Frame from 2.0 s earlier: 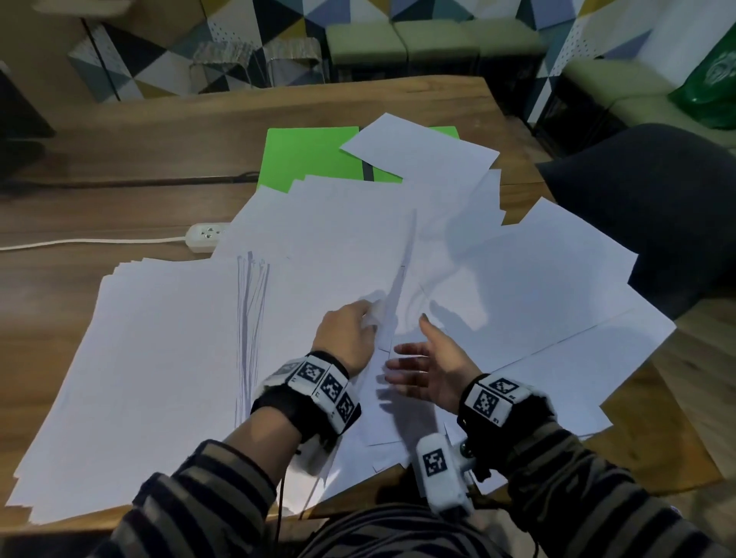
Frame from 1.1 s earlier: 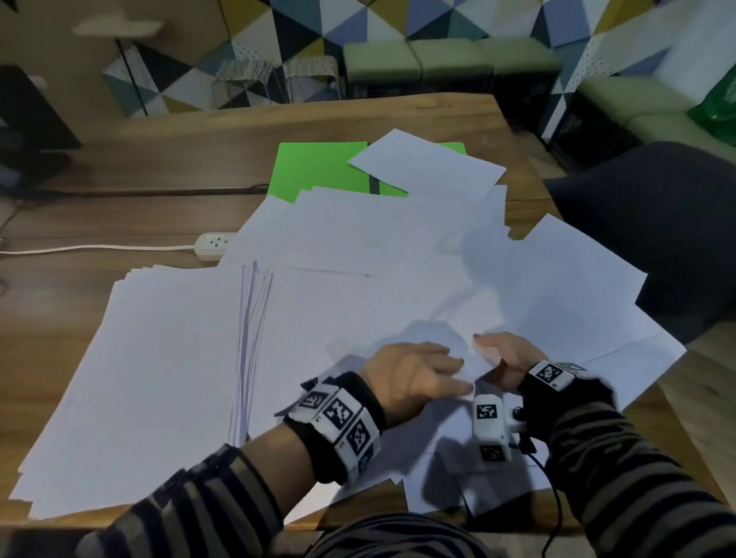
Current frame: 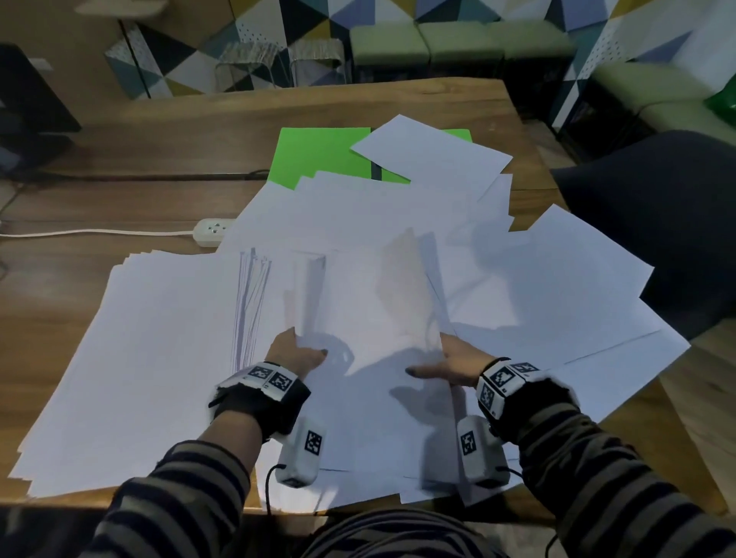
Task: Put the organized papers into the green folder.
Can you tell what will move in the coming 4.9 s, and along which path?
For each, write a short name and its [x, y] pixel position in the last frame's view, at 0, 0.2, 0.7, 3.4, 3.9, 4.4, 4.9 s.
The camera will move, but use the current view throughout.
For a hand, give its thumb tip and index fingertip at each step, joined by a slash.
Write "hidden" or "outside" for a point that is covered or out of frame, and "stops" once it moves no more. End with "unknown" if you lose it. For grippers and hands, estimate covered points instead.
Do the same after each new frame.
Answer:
bunch of white paper sheets: [370, 351] [349, 348] [322, 341] [358, 348] [350, 325] [361, 351] [373, 371]
left hand: [331, 351]/[314, 343] [298, 349]/[292, 339] [263, 340]/[259, 327] [304, 345]/[287, 348] [282, 299]/[288, 332] [306, 356]/[287, 360] [321, 334]/[312, 338]
right hand: [409, 368]/[410, 348] [443, 359]/[456, 304] [452, 356]/[445, 328] [516, 89]/[485, 106] [385, 356]/[359, 337] [430, 320]/[463, 318] [435, 337]/[423, 327]

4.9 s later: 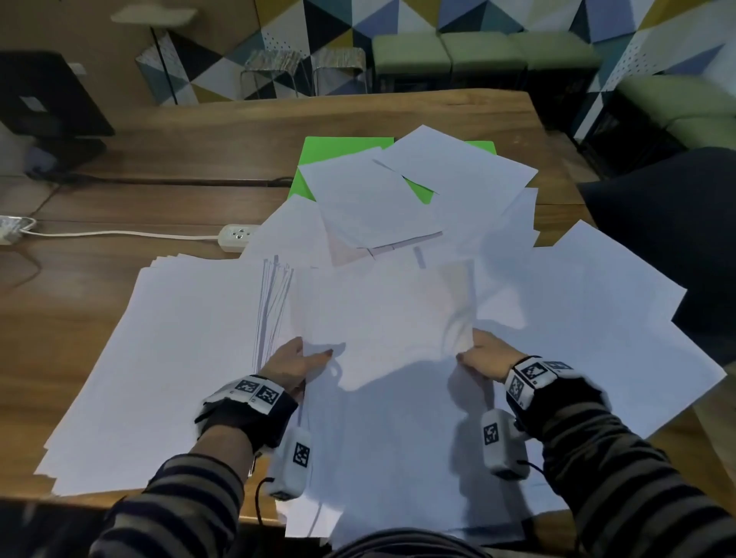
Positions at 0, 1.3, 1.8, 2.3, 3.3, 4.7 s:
bunch of white paper sheets: [393, 385] [462, 361] [456, 365] [455, 331] [466, 324] [472, 311]
left hand: [343, 346]/[333, 349] [346, 251]/[346, 272] [352, 234]/[343, 232] [397, 367]/[406, 362] [372, 277]/[375, 248] [378, 116]/[387, 109]
right hand: [458, 353]/[445, 342] [506, 344]/[510, 333] [499, 340]/[503, 332] [503, 280]/[508, 302] [512, 325]/[521, 323] [510, 330]/[518, 327]

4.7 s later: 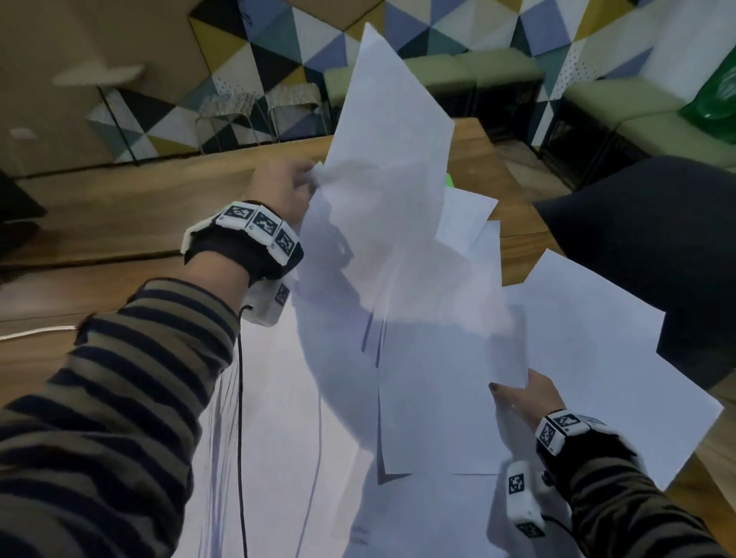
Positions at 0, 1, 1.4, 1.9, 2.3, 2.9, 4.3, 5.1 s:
bunch of white paper sheets: [449, 368] [432, 325] [436, 377] [453, 383] [455, 404] [447, 404] [438, 429] [436, 433]
left hand: [312, 185]/[322, 174] [312, 221]/[320, 210] [327, 309]/[332, 296] [397, 311]/[384, 278] [343, 356]/[299, 359] [352, 372]/[353, 372] [366, 393]/[354, 371] [362, 382]/[347, 372]
right hand: [491, 387]/[500, 380] [483, 389]/[491, 375] [509, 415]/[502, 408] [478, 398]/[495, 392] [493, 400]/[500, 389] [482, 417]/[492, 401] [513, 395]/[527, 405] [517, 377]/[516, 373]

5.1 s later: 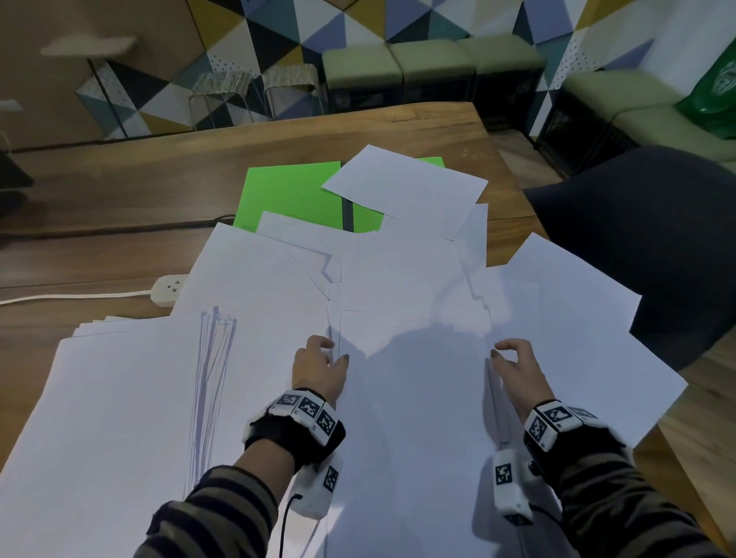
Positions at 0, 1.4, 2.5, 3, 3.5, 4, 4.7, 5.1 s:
bunch of white paper sheets: [414, 403] [427, 415] [412, 333] [389, 261] [381, 297] [390, 300] [115, 440] [64, 467]
left hand: [345, 353]/[331, 344] [349, 430]/[338, 430] [369, 356]/[367, 336] [340, 275]/[312, 239] [343, 300]/[314, 274] [339, 317]/[320, 306] [82, 388]/[71, 371] [84, 407]/[56, 367]
right hand: [494, 351]/[493, 348] [467, 379]/[478, 376] [469, 350]/[468, 332] [455, 288]/[480, 252] [434, 310]/[454, 277] [420, 320]/[450, 280] [211, 429]/[214, 398] [196, 445]/[211, 414]

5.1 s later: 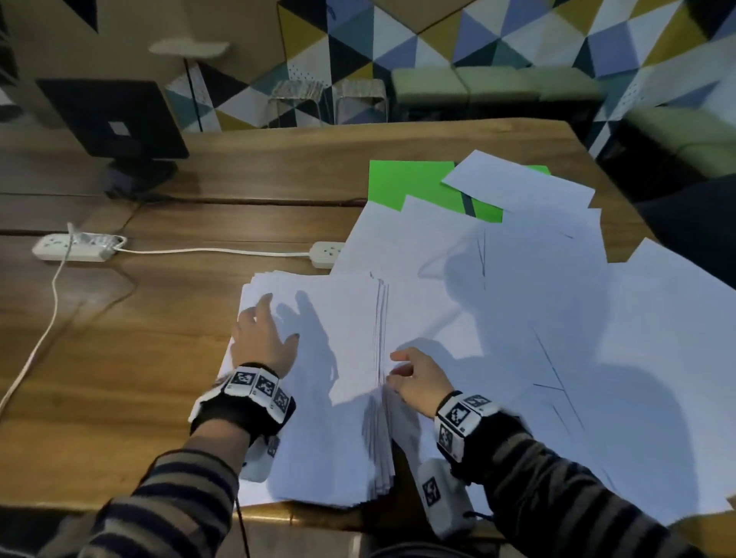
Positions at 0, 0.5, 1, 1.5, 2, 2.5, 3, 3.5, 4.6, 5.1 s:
bunch of white paper sheets: hidden [455, 345] [455, 345] [448, 327] [472, 336] [511, 299] [463, 318] [444, 267] [420, 322] [426, 315]
left hand: [294, 335]/[269, 299] [426, 383]/[413, 366] [437, 366]/[399, 356] [434, 362]/[403, 368] [476, 375]/[452, 375] [492, 306]/[484, 284] [428, 351]/[407, 338] [406, 288]/[397, 266] [358, 358]/[354, 343] [393, 352]/[381, 333]
right hand: [388, 377]/[390, 356] [513, 340]/[518, 332] [514, 328]/[518, 316] [515, 343]/[520, 332] [551, 359]/[558, 361] [580, 363]/[577, 362] [578, 381]/[581, 370] [508, 467]/[499, 382] [499, 328]/[481, 308] [446, 369]/[433, 347]

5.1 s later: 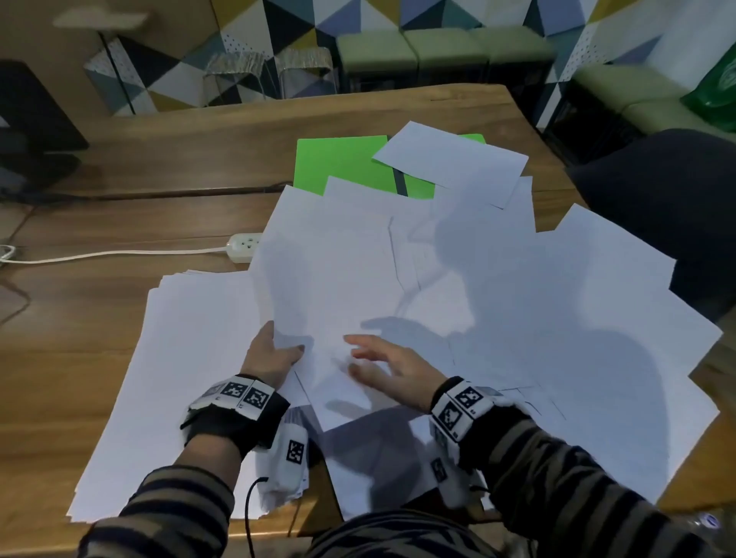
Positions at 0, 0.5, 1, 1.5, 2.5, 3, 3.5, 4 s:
bunch of white paper sheets: [345, 305] [424, 297] [465, 309] [447, 314] [450, 316] [370, 278] [480, 323] [481, 332]
left hand: [305, 349]/[299, 328] [367, 320]/[367, 296] [424, 328]/[409, 309] [405, 339]/[390, 327] [397, 348]/[395, 332] [338, 315]/[329, 303] [395, 294]/[395, 313] [427, 314]/[408, 322]
right hand: [347, 365]/[343, 341] [590, 326]/[613, 315] [597, 349]/[627, 330] [602, 334]/[600, 319] [607, 310]/[607, 298] [631, 286]/[634, 275] [551, 330]/[545, 318] [541, 324]/[540, 319]

